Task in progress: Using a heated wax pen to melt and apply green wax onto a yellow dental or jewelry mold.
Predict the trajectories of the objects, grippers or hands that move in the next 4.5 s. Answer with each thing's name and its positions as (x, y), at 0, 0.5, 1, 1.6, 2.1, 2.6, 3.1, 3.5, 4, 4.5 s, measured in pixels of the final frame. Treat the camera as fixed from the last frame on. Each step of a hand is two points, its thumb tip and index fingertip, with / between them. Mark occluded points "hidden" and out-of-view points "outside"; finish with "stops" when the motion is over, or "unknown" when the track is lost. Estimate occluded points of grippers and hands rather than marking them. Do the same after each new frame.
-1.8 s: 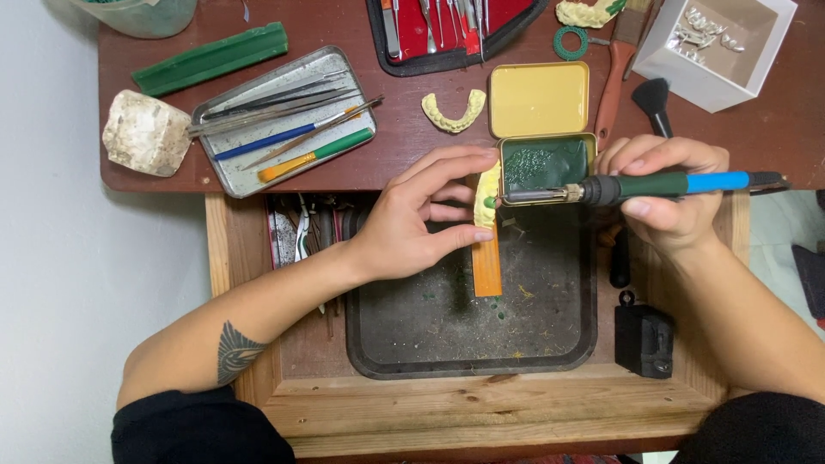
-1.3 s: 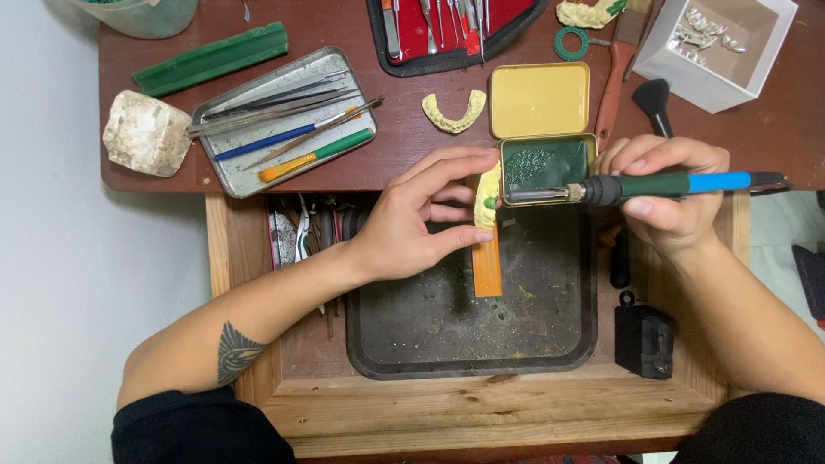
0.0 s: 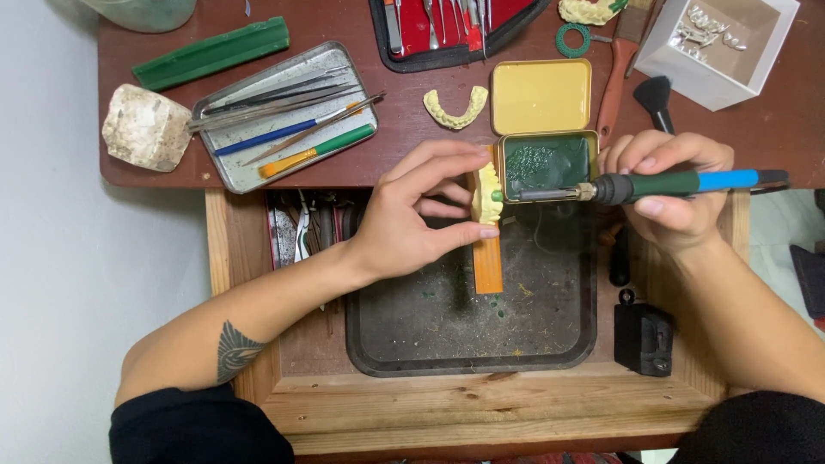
green and blue wax pen: (656, 184) (656, 185) (657, 184) (656, 183) (657, 184) (654, 186) (666, 162) (660, 158) (659, 157) (658, 174)
right hand: (640, 204)/(642, 170) (635, 205)/(639, 169) (636, 202)/(640, 168) (637, 201)/(639, 168) (635, 202)/(638, 169) (629, 208)/(635, 172) (642, 161)/(657, 148) (629, 154)/(645, 146) (632, 155)/(647, 146) (642, 189)/(641, 157)

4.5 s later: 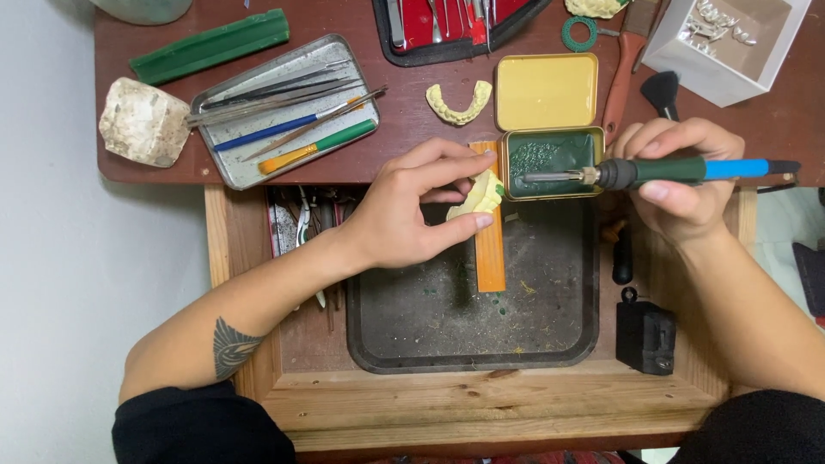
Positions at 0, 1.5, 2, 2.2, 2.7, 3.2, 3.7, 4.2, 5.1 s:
right hand: (649, 186)/(648, 153) (629, 199)/(639, 167) (630, 201)/(638, 169) (632, 202)/(640, 169) (630, 199)/(637, 167) (631, 201)/(638, 169) (633, 200)/(640, 167) (635, 201)/(642, 170) (651, 164)/(662, 148)

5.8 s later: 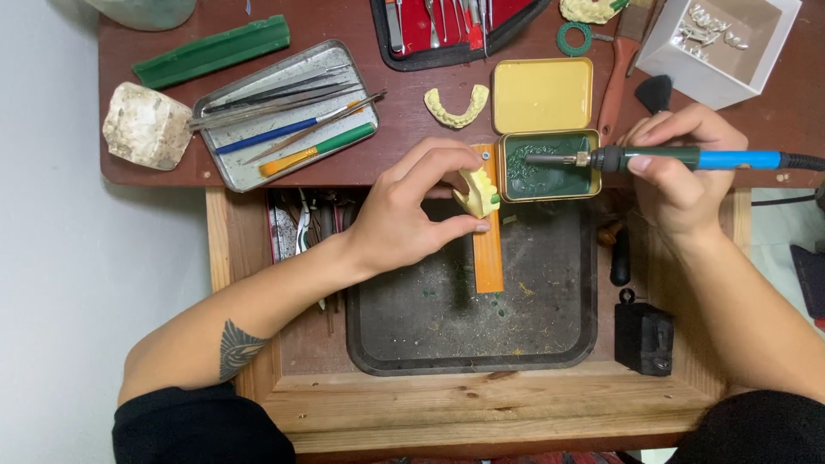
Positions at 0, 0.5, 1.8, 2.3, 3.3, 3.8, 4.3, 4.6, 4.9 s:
green and blue wax pen: (663, 160) (661, 155) (661, 156) (662, 172) (654, 179) stops
left hand: (488, 228)/(480, 170) (488, 228)/(479, 168) (487, 228)/(479, 168) (485, 224)/(484, 153) (486, 225)/(483, 158) (487, 225)/(482, 166) stops
right hand: (633, 157)/(650, 146) (635, 153)/(648, 143) (633, 151)/(647, 143) (646, 184)/(649, 153) (629, 196)/(638, 165) stops

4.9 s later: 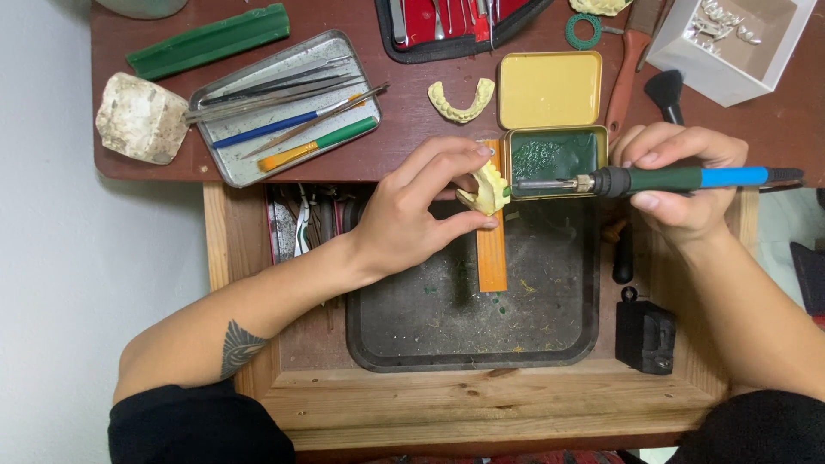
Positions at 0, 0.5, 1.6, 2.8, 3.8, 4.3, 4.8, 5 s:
green and blue wax pen: (663, 179) (662, 182) (668, 177) (682, 167) stops
yellow dental mold with green wax: (487, 187) (488, 188) (488, 189) (479, 217) (486, 228) (479, 218) (481, 200) (481, 198)
left hand: (493, 224)/(487, 163) (492, 224)/(486, 163) (494, 224)/(486, 162) (494, 241)/(462, 219) (493, 241)/(472, 228) (491, 243)/(465, 205) (476, 228)/(473, 154) (472, 222)/(476, 149)
right hand: (635, 198)/(646, 166) (635, 200)/(646, 169) (646, 193)/(653, 162) (669, 181)/(672, 154) (668, 176)/(676, 147) stops

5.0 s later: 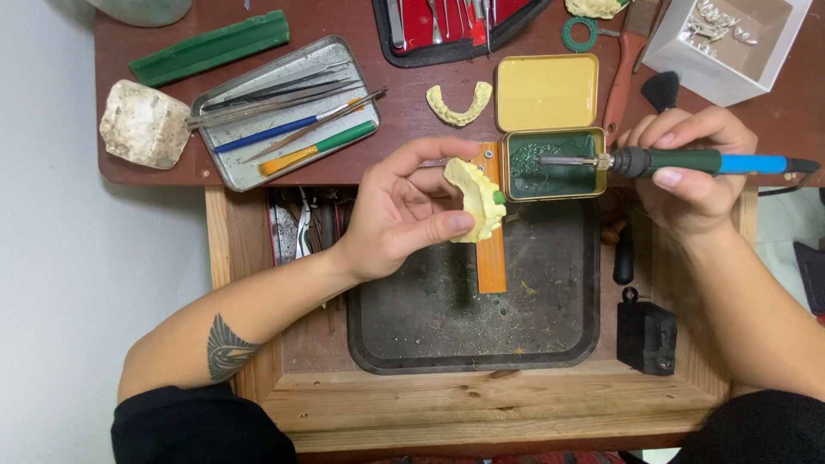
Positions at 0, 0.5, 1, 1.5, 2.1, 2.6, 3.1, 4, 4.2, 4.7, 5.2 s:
green and blue wax pen: (678, 162) (670, 157) (668, 156) (666, 155) (664, 171) (656, 175) (654, 176) (656, 176) (655, 176) (656, 175) (674, 169)
yellow dental mold with green wax: (478, 200) (480, 178) (482, 182) (482, 181) (481, 180) (481, 181) (481, 180) (480, 181) (479, 180) (480, 180) (483, 191)
left hand: (469, 224)/(473, 151) (479, 201)/(481, 142) (481, 204)/(487, 144) (479, 203)/(487, 136) (477, 201)/(486, 135) (478, 200)/(485, 135) (478, 201)/(485, 134) (477, 200)/(486, 135) (476, 201)/(486, 135) (478, 202)/(488, 136) (483, 210)/(495, 157)
right hand: (660, 173)/(667, 145) (645, 154)/(662, 141) (640, 151)/(658, 142) (638, 149)/(656, 139) (642, 185)/(646, 155) (631, 194)/(638, 161) (628, 194)/(638, 161) (629, 195)/(639, 161) (627, 195)/(638, 162) (630, 192)/(640, 160) (654, 180)/(661, 152)

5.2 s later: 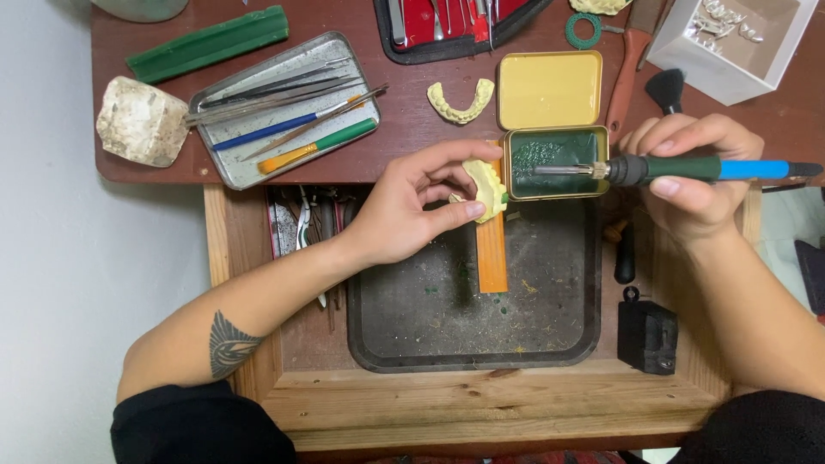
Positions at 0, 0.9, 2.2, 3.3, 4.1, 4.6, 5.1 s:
green and blue wax pen: (678, 169) (670, 154) (671, 152) (663, 177) stops
left hand: (484, 210)/(497, 157) (480, 202)/(491, 146) (483, 227)/(490, 142) stops
right hand: (657, 180)/(665, 151) (645, 149)/(661, 140) (644, 147)/(662, 139) (636, 195)/(644, 163) stops

